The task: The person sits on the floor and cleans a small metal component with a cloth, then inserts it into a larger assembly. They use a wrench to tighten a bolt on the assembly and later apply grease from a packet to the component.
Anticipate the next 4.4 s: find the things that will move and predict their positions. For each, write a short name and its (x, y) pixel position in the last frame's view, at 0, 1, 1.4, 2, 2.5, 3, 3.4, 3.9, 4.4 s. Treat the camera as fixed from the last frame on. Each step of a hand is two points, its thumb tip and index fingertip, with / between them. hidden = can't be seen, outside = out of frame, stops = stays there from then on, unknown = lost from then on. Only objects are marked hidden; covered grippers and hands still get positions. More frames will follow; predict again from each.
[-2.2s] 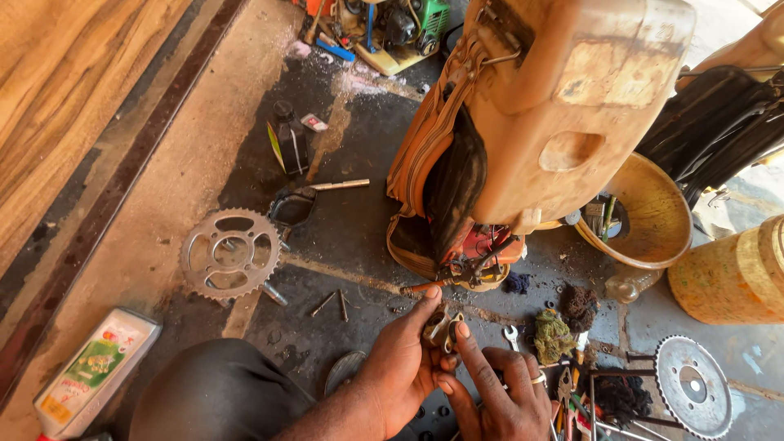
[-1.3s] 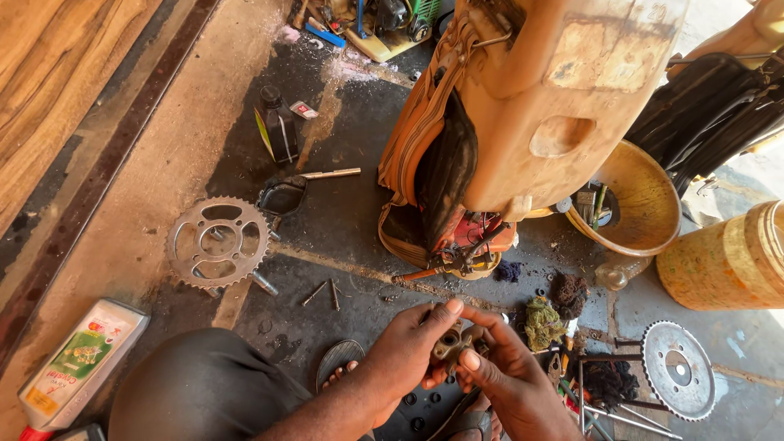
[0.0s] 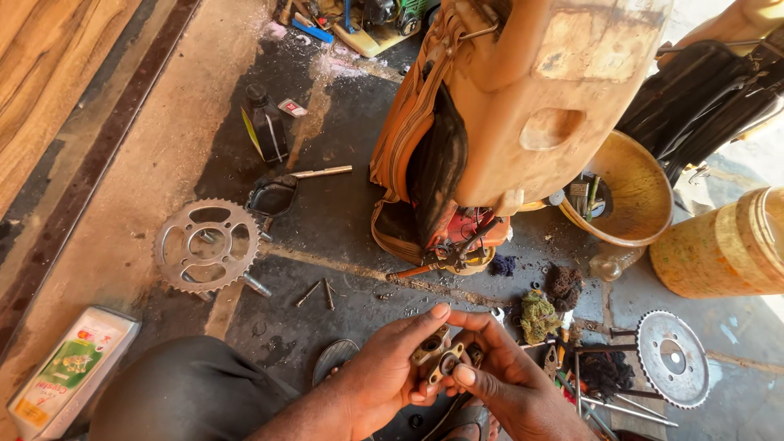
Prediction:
small brass pump housing: (440, 356) (440, 375) (452, 373) (441, 375) (444, 374) (445, 374) (447, 380) stops
small dark valve insert: (475, 355) (489, 371) (485, 362) (482, 370) (508, 376) (508, 376) (510, 379) stops
left hand: (435, 309)/(462, 333) (462, 335)/(455, 362) (464, 338)/(462, 353) (457, 336)/(449, 361) (452, 327)/(449, 354) (453, 330)/(450, 354) (460, 335)/(453, 366) stops
right hand: (464, 371)/(442, 325) (463, 392)/(459, 340) (479, 382)/(463, 323) (466, 386)/(459, 346) (470, 393)/(471, 362) (472, 398)/(472, 367) (476, 404)/(477, 374) (477, 407)/(479, 384) (470, 401)/(475, 380)

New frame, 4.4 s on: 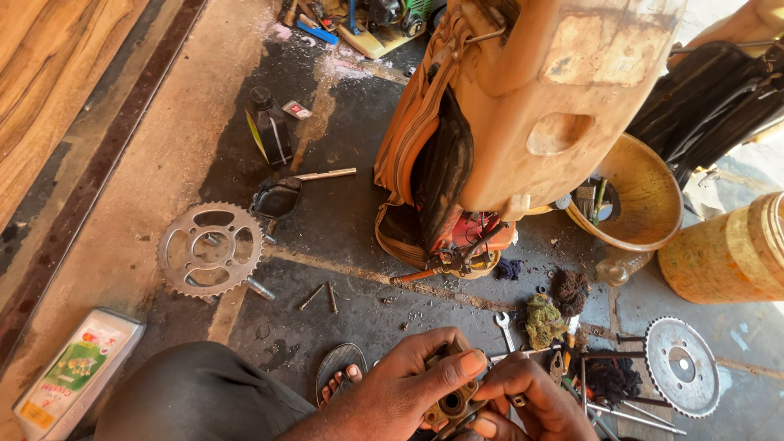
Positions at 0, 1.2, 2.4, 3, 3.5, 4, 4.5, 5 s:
small brass pump housing: (453, 399) (454, 393) (456, 382) (449, 390) (447, 377) (450, 379) (446, 372) (433, 362)
small dark valve insert: (518, 401) (505, 391) (499, 381) (492, 384) (485, 378) hidden hidden hidden
left hand: (470, 356)/(464, 383) (472, 355)/(465, 381) (459, 334)/(463, 369) (457, 343)/(464, 375) (446, 330)/(452, 367) (445, 336)/(456, 369) (442, 327)/(448, 377) (428, 323)/(435, 363)
right hand: (478, 416)/(483, 394) (470, 415)/(481, 388) (476, 409)/(475, 372) (463, 413)/(464, 386) (470, 391)/(455, 373) (477, 380)/(459, 369) (488, 373)/(462, 356) (491, 358)/(467, 356)

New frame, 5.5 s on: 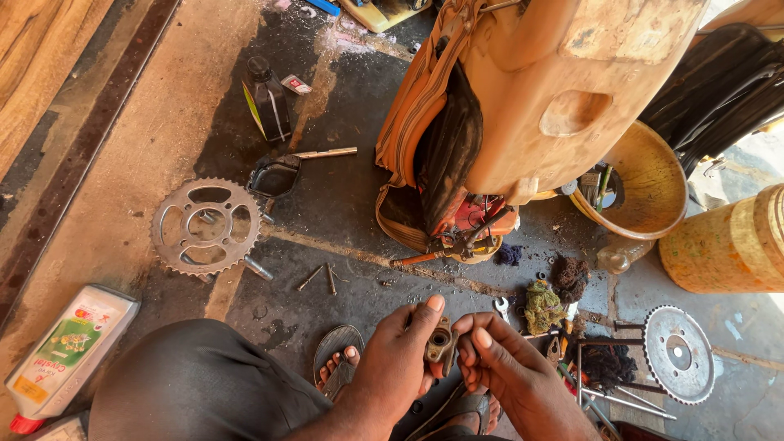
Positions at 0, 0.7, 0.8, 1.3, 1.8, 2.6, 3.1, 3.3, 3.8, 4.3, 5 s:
small brass pump housing: (440, 343) (465, 362) (463, 360) (451, 359) (455, 365) (441, 331) (446, 334) (451, 339) (452, 339) (446, 341) (452, 337)
small dark valve insert: hidden hidden hidden hidden hidden hidden (494, 328) (481, 338) (463, 347) hidden hidden
left hand: (434, 300)/(439, 339) (475, 337)/(449, 339) (457, 320)/(445, 335) (445, 308)/(442, 342) (452, 314)/(451, 340) (428, 280)/(440, 321) (436, 292)/(428, 325) (443, 301)/(432, 327) (457, 313)/(436, 330) (452, 316)/(431, 328) (442, 301)/(433, 312)
right hand: (485, 333)/(459, 332) (486, 363)/(464, 328) (481, 365)/(464, 333) (476, 366)/(460, 335) (480, 372)/(467, 348) (489, 324)/(469, 324) (501, 337)/(485, 319) (489, 352)/(480, 321) (465, 365)/(468, 335) (462, 366)/(461, 339) (462, 332)/(448, 320)

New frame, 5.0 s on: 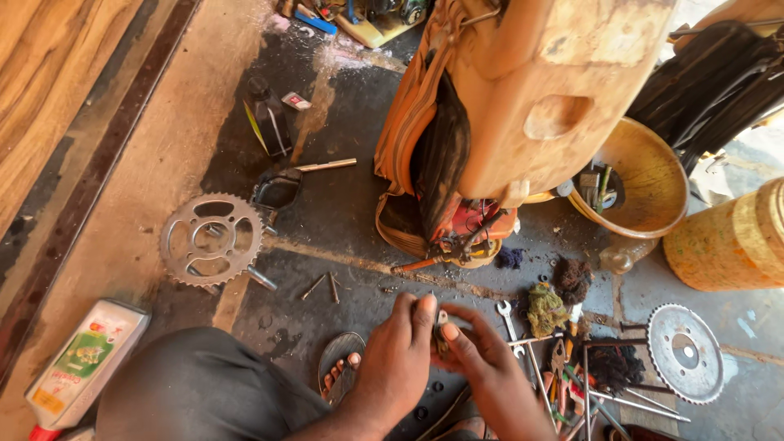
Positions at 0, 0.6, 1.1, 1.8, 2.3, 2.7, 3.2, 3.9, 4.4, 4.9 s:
small brass pump housing: (441, 334) (431, 333) (452, 332) (426, 316) (421, 294) (444, 237) (447, 231) (440, 217) (437, 216) (440, 223)
metal valve assembly with orange hose: (443, 258) (443, 258) (443, 258) (443, 258) (451, 246) (444, 250) (446, 245) (447, 234) (446, 239) (451, 240)
left hand: (428, 298)/(421, 311) (395, 285)/(452, 333) (419, 285)/(456, 320) (394, 275)/(436, 300) (391, 263)/(416, 278) (415, 208)/(446, 220) (417, 202)/(448, 218) (424, 181)/(448, 205) (421, 183)/(446, 207) (416, 195)/(444, 217)
right hand: (451, 330)/(439, 319) (412, 370)/(452, 300) (433, 358)/(468, 314) (483, 309)/(480, 291) (485, 222)/(483, 226) (488, 230)/(472, 233) (482, 234)/(471, 242) (407, 302)/(408, 300) (393, 270)/(392, 269) (477, 243)/(470, 245)

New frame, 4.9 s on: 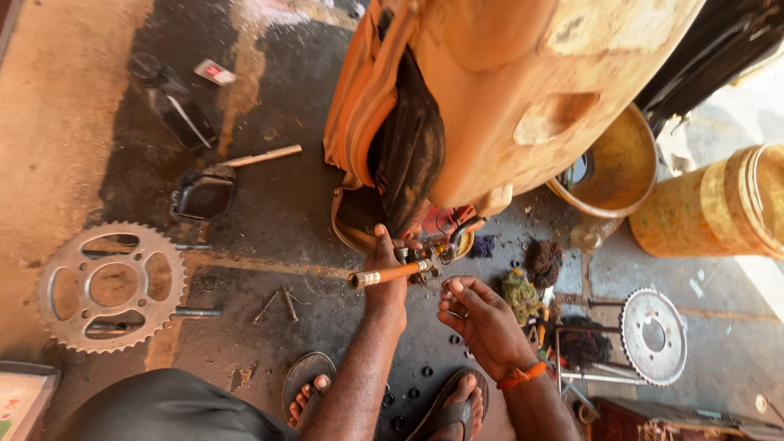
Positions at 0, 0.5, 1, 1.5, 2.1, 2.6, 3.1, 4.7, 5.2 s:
small brass pump housing: (412, 260) (414, 265) (413, 265) (411, 266) (412, 265) (412, 264) (411, 259) (359, 264) (358, 254)
metal valve assembly with orange hose: (424, 266) (425, 273) (426, 278) (427, 276) (426, 277) (424, 276) (422, 274) (354, 254) (352, 245)
left hand: (378, 227)/(416, 249) (376, 231)/(418, 249) (377, 231)/(417, 241) (376, 233)/(416, 242) (376, 229)/(419, 252) (374, 229)/(418, 250) (376, 223)/(419, 245) (348, 224)/(369, 235) unknown
right hand: (458, 285)/(449, 286) (446, 285)/(442, 285) (435, 290)/(437, 291) (428, 289)/(438, 304) (427, 290)/(435, 294) (481, 302)/(470, 294) (441, 255)/(434, 245) outside outside

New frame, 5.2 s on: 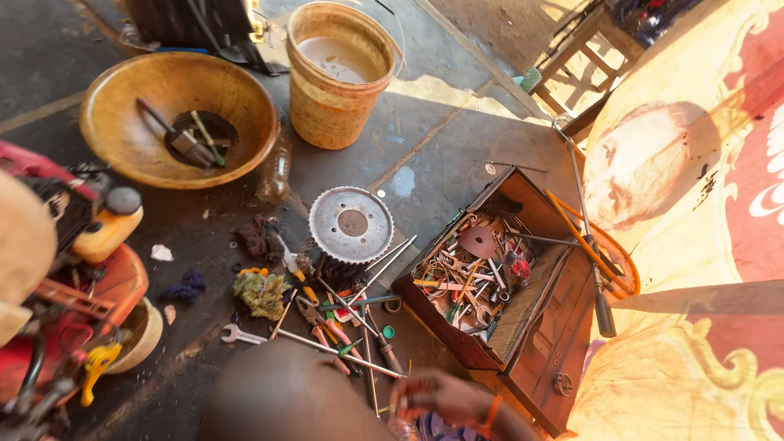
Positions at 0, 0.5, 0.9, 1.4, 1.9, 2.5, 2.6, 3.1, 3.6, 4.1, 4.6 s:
small brass pump housing: outside outside outside outside outside (20, 438) (22, 434) outside outside outside outside
metal valve assembly with orange hose: outside (12, 434) (11, 426) (15, 428) (17, 430) (27, 433) (21, 439) outside outside outside outside
T-handle socket wrench: (341, 354) (341, 354) (341, 354) (341, 354) (342, 339) (394, 237) (314, 223) outside outside outside outside
right hand: (405, 401)/(397, 395) (379, 309)/(385, 305) (361, 310)/(363, 296) (376, 368)/(380, 358) (387, 364)/(388, 374) (371, 194)/(362, 187) (278, 176)/(278, 167) outside outside outside outside

